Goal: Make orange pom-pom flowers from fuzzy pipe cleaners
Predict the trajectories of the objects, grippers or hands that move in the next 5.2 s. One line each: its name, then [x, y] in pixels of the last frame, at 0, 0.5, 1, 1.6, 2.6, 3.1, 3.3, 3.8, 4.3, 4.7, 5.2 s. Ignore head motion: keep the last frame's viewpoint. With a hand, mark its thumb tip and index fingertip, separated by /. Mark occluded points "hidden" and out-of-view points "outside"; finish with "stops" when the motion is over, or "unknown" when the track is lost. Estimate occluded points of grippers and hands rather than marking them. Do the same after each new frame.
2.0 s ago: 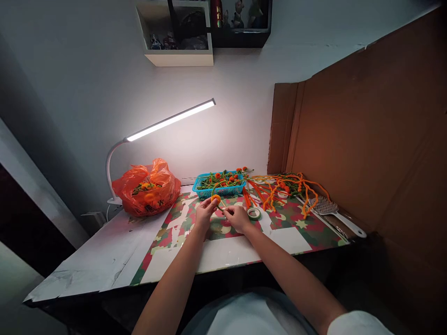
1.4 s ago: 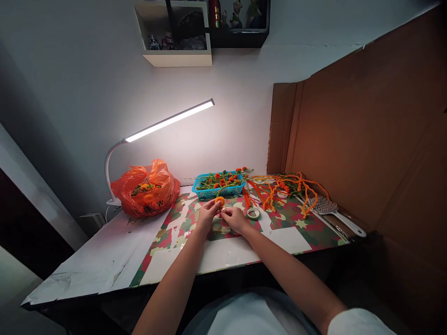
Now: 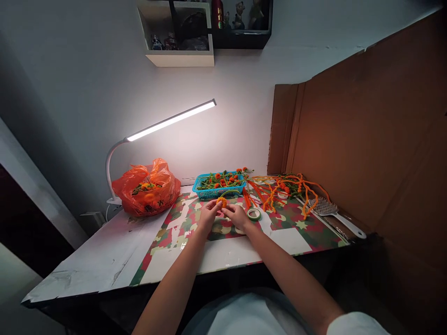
orange pipe-cleaner flower with green stem: [222, 202] [225, 213] [230, 213] [232, 212] [233, 217] [232, 215] [232, 218] [233, 220] [234, 221] [226, 207] [225, 205]
left hand: [223, 202]/[223, 201] [228, 206]/[230, 211] [233, 208]/[232, 216] [230, 206]/[232, 212] [232, 215]/[228, 219] [231, 208]/[234, 212] [232, 210]/[233, 215] [236, 212]/[231, 222] [237, 213]/[232, 223] [226, 203]/[226, 205] [222, 200]/[223, 201]
right hand: [223, 208]/[224, 214] [227, 202]/[226, 206] [233, 194]/[231, 198] [235, 194]/[231, 197] [229, 199]/[230, 205] [231, 197]/[229, 202] [231, 197]/[229, 201] [235, 194]/[232, 199] [239, 193]/[235, 199] [228, 200]/[229, 200] [228, 201]/[228, 202]

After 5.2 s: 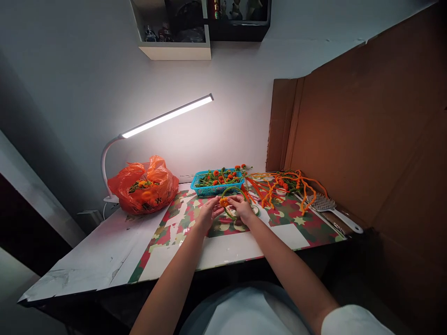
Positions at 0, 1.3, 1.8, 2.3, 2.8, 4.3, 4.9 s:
left hand: [220, 197]/[222, 198] [228, 207]/[227, 210] [218, 197]/[217, 197] [217, 196]/[218, 197] [212, 194]/[214, 195] [225, 201]/[225, 202] [225, 201]/[225, 204]

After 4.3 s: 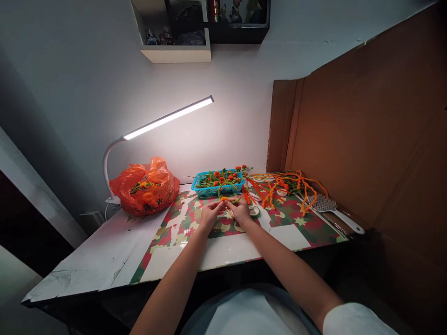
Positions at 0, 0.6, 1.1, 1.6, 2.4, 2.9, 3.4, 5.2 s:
left hand: [226, 202]/[225, 203] [225, 202]/[226, 205] [217, 199]/[217, 198] stops
right hand: [225, 200]/[224, 202] [225, 200]/[224, 202] [227, 196]/[227, 200] [226, 199]/[226, 202] [226, 202]/[225, 199] [228, 199]/[226, 198] [230, 197]/[232, 197] unknown

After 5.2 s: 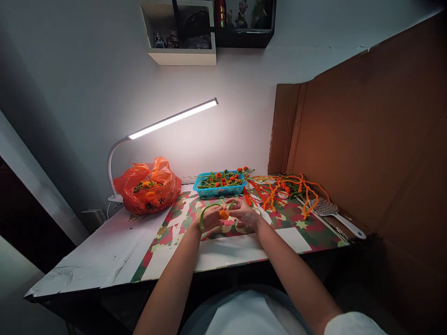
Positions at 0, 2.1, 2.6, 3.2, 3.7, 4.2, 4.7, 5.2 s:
orange pipe-cleaner flower with green stem: hidden [222, 210] [221, 207] [221, 210] [223, 212] [219, 205] [221, 199] [222, 200]

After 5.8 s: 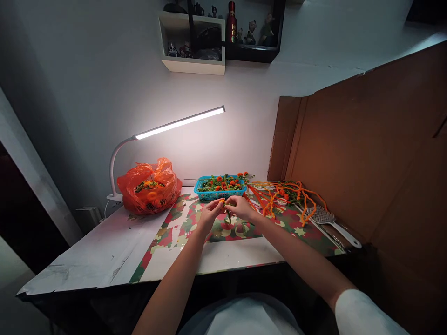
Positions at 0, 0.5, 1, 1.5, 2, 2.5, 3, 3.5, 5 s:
orange pipe-cleaner flower with green stem: [223, 202] [226, 205] [225, 209] [226, 204] [227, 206] [226, 205] [227, 208] [226, 213] [218, 213]
left hand: [223, 203]/[225, 200] [228, 208]/[229, 202] [225, 204]/[226, 211] [226, 205]/[228, 202] [229, 208]/[229, 203] [227, 207]/[227, 207] [228, 209]/[225, 210] [227, 209]/[223, 213] [217, 206]/[217, 215]
right hand: [224, 207]/[224, 207] [225, 208]/[227, 211] [231, 210]/[229, 214] [228, 208]/[229, 212] [228, 210]/[229, 212] [226, 207]/[226, 212] [227, 210]/[226, 215] stops

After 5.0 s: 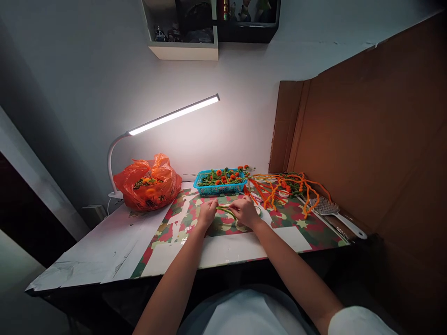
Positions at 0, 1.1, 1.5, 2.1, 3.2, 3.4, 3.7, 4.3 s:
left hand: [216, 200]/[216, 209] [221, 199]/[219, 208] [219, 197]/[217, 206] [221, 201]/[219, 210] [227, 205]/[228, 208] [226, 204]/[226, 208] [221, 198]/[223, 198] [227, 204]/[227, 205]
right hand: [228, 208]/[227, 211] [232, 198]/[234, 200] [229, 203]/[228, 202] [231, 202]/[230, 205] [233, 200]/[231, 204] [234, 200]/[232, 203] [234, 196]/[237, 193] [223, 206]/[225, 210]

